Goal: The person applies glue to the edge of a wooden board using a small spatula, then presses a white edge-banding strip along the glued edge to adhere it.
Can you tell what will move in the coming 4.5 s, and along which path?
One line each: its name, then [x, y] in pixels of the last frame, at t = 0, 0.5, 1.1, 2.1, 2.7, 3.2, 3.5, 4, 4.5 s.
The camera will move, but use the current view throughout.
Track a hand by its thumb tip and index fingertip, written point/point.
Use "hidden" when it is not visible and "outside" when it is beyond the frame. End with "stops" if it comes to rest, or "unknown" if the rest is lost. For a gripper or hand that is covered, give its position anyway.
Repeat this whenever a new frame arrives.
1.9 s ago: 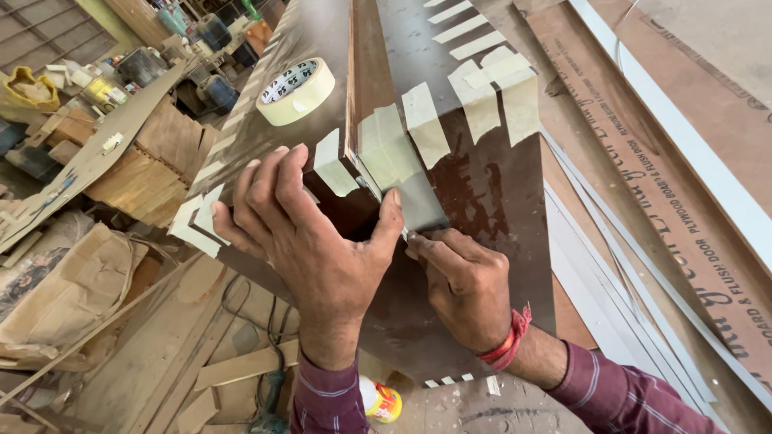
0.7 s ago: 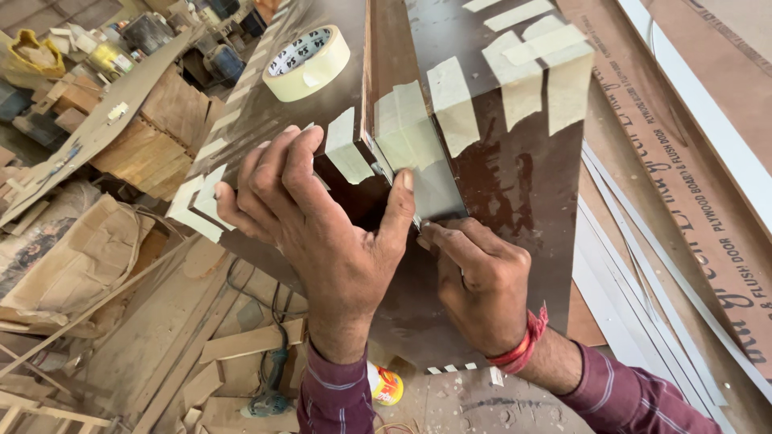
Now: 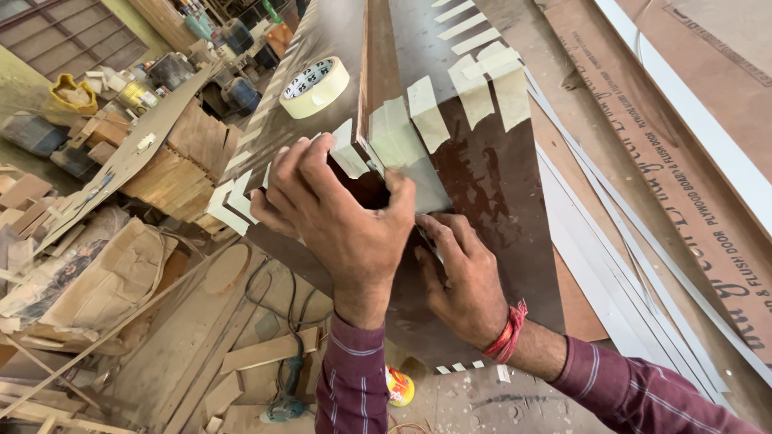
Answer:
small dark flat spatula: [434, 217] [442, 221] [454, 233] [481, 272] [478, 263] [515, 357] [528, 372] [531, 364] [533, 356]
left hand: [386, 170]/[329, 140] [405, 190]/[328, 132] [401, 186]/[351, 131] [426, 194]/[342, 138] [400, 208]/[327, 152] [408, 280]/[348, 213] [433, 317]/[380, 253] [452, 326]/[409, 273] [429, 260]/[390, 219]
right hand: [423, 255]/[422, 217] [426, 270]/[427, 226] [439, 238]/[438, 180] [482, 328]/[481, 273] [476, 317]/[464, 263] [515, 393]/[506, 343] [523, 398]/[515, 359] [522, 426]/[513, 395] [514, 375]/[515, 355]

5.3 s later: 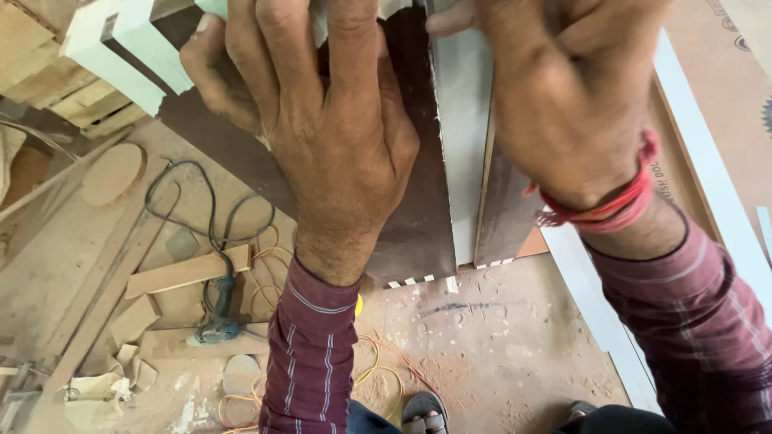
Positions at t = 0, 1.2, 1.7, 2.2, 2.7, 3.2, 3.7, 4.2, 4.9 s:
left hand: [375, 31]/outside [328, 168]/[225, 110] unknown
right hand: outside [443, 303]/[443, 268] [443, 318]/[440, 296] [437, 362]/[446, 357] [443, 339]/[435, 326] [455, 313]/[453, 337] [490, 268]/[478, 261] [475, 311]/[453, 292] [554, 338]/[514, 224]

